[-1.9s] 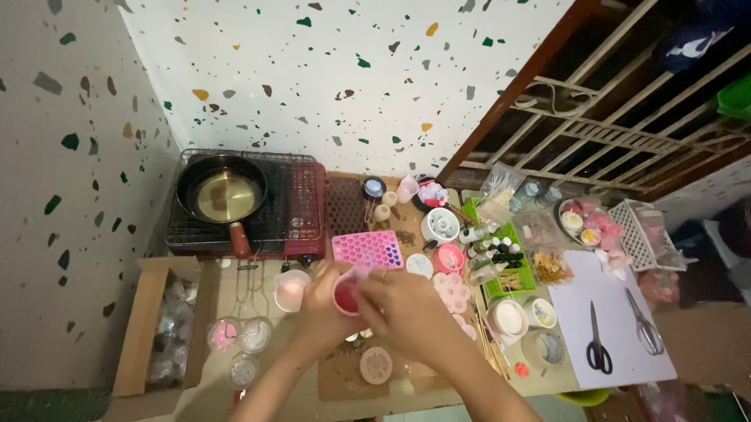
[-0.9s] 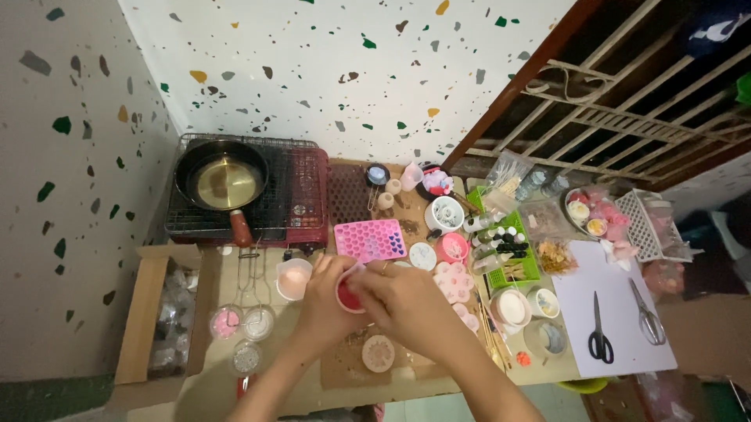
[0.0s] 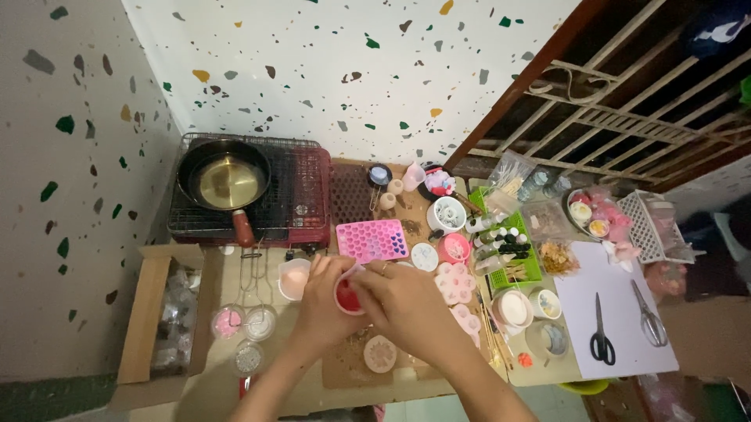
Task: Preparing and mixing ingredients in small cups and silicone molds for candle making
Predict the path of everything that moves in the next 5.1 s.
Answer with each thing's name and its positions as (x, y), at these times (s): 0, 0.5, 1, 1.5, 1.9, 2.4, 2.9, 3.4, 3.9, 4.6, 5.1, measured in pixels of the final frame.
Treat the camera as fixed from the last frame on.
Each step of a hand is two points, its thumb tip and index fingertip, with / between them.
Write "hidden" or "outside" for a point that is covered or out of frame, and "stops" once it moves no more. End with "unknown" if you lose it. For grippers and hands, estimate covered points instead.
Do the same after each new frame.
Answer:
left hand: (373, 310)/(357, 267) (371, 305)/(357, 269) (372, 311)/(357, 269) (370, 311)/(356, 271) (371, 306)/(354, 271) (364, 313)/(350, 278) (364, 308)/(344, 273) (368, 313)/(350, 272) (372, 313)/(353, 273) (367, 311)/(350, 279) (357, 307)/(346, 276)
right hand: (361, 298)/(353, 288) (357, 305)/(356, 299) (354, 303)/(352, 297) (358, 306)/(354, 297) (353, 312)/(352, 307) (356, 316)/(348, 303) (400, 326)/(384, 312) (364, 323)/(346, 308) (364, 312)/(350, 294) (357, 312)/(350, 294) (354, 317)/(350, 309)

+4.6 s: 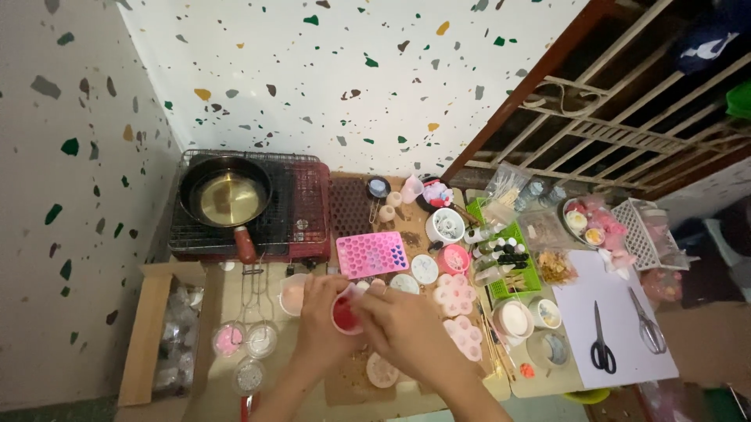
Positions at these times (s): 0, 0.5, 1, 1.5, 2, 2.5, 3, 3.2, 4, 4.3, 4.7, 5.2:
pink silicone pouring cup with red wax: (347, 311) (345, 310) (345, 310) (345, 311) (346, 312) (341, 313) (342, 310) (338, 307) (320, 295) (316, 297) (326, 307) (332, 314)
small metal stirring spoon: hidden hidden hidden hidden hidden (373, 312) (377, 332) (377, 331) (375, 316) (353, 299) (335, 317) (341, 318)
left hand: (372, 323)/(354, 291) (362, 319)/(351, 289) (366, 321)/(350, 288) (370, 324)/(352, 291) (372, 329)/(352, 292) (364, 322)/(342, 286) (365, 320)/(346, 283) (360, 316)/(341, 279) (341, 300)/(321, 271) (336, 303)/(316, 272) (347, 318)/(327, 281) (357, 330)/(333, 290)
right hand: (364, 324)/(356, 307) (361, 329)/(357, 322) (359, 331)/(351, 324) (360, 330)/(350, 321) (360, 333)/(358, 326) (407, 345)/(394, 327) (398, 361)/(384, 341) (396, 352)/(384, 338) (386, 324)/(376, 310) (394, 313)/(384, 304) (355, 335)/(340, 318) (345, 341)/(335, 328)

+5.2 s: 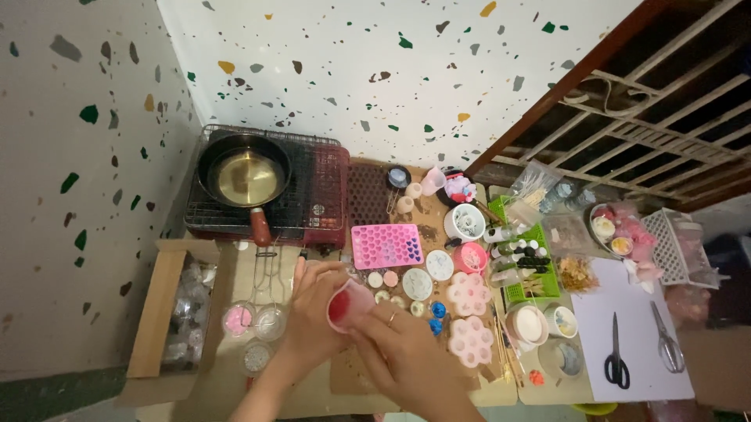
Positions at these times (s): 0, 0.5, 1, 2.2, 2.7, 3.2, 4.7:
pink silicone pouring cup with red wax: (349, 306) (348, 308) (340, 298) (316, 307) (279, 314) (277, 316) (357, 330)
small metal stirring spoon: (360, 313) (366, 314) (373, 316) hidden (376, 307) (333, 284) (370, 328)
left hand: (373, 324)/(352, 281) (374, 322)/(352, 281) (363, 311)/(343, 272) (338, 319)/(320, 284) (306, 321)/(278, 289) (305, 326)/(275, 292) (375, 350)/(367, 297)
right hand: (364, 337)/(355, 323) (366, 334)/(356, 315) (415, 358)/(402, 341) (346, 339)/(350, 315) (379, 316)/(373, 308) (359, 299)/(350, 292) (390, 328)/(382, 329)

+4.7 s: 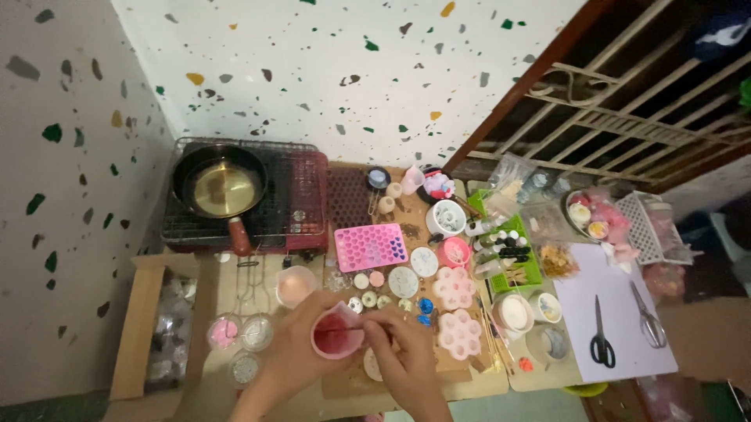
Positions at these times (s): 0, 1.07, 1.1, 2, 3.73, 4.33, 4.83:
pink silicone pouring cup with red wax: (338, 332) (372, 360) (372, 360) (385, 345) (396, 374) (388, 399) (383, 405)
small metal stirring spoon: (349, 328) (402, 370) (402, 370) (425, 382) (425, 396) (419, 413) outside
left hand: (356, 350)/(346, 298) (365, 359)/(377, 351) (364, 359)/(378, 350) (389, 355)/(385, 337) (391, 375)/(397, 363) outside/(380, 374) (383, 418)/(361, 396)
right hand: (368, 327)/(361, 329) (422, 385)/(415, 375) (424, 386)/(415, 376) (448, 401)/(427, 410) outside/(438, 417) outside unknown

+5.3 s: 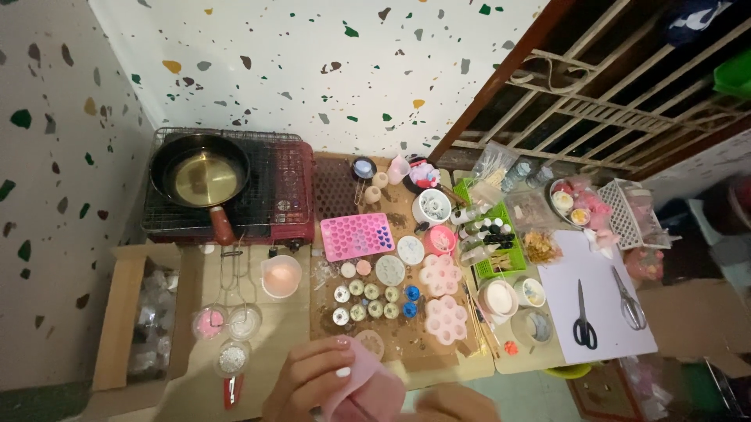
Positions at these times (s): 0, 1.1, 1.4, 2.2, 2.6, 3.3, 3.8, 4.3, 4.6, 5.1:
pink silicone pouring cup with red wax: (364, 387) (282, 349) (263, 350) (395, 365) (440, 364) (405, 341) (398, 341) stops
small metal stirring spoon: (366, 411) (315, 289) (306, 268) (303, 282) stops
left hand: (367, 398)/(346, 377) (295, 369)/(271, 336) (277, 372)/(250, 338) (388, 386)/(362, 351) (379, 360)/(384, 335) (362, 348)/(355, 327) (373, 354)/(359, 324) (369, 355)/(359, 327) stops
right hand: (419, 411)/outside (352, 348)/(341, 340) (330, 264)/(325, 266) (373, 373)/(404, 343) (427, 378)/(437, 350) (400, 354)/(401, 326) (396, 358)/(392, 326) stops

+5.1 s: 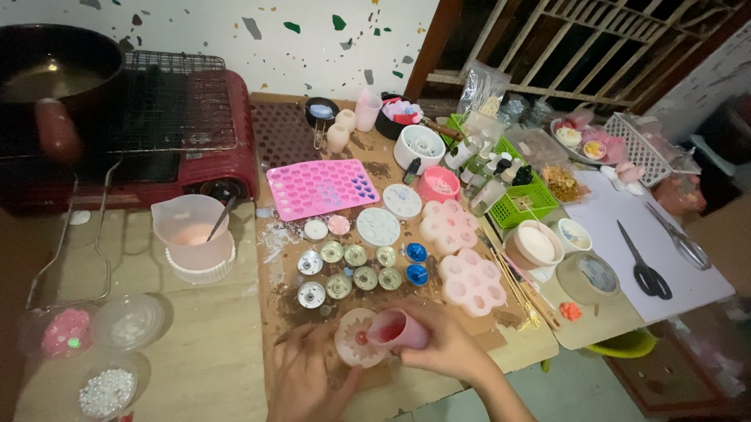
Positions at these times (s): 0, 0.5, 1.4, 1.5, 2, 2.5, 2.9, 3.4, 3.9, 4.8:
pink silicone pouring cup with red wax: (397, 329) (400, 327) (527, 288) (536, 284) (433, 256) (356, 249) (340, 260) stops
left hand: (360, 369)/(333, 326) (364, 371)/(338, 324) (303, 359)/(301, 325) (266, 343)/(272, 312) (252, 266)/(260, 283) (228, 303)/(223, 293) (257, 338)/(262, 309) (263, 345)/(269, 318) (257, 352)/(265, 325) (262, 353)/(271, 327)
right hand: (400, 357)/(388, 309) (404, 355)/(388, 308) (518, 323)/(526, 250) (531, 320)/(535, 245) (423, 290)/(417, 234) (355, 273)/(350, 234) (347, 282)/(339, 243) (340, 281)/(332, 243) (346, 283)/(333, 243) (350, 286)/(334, 242)

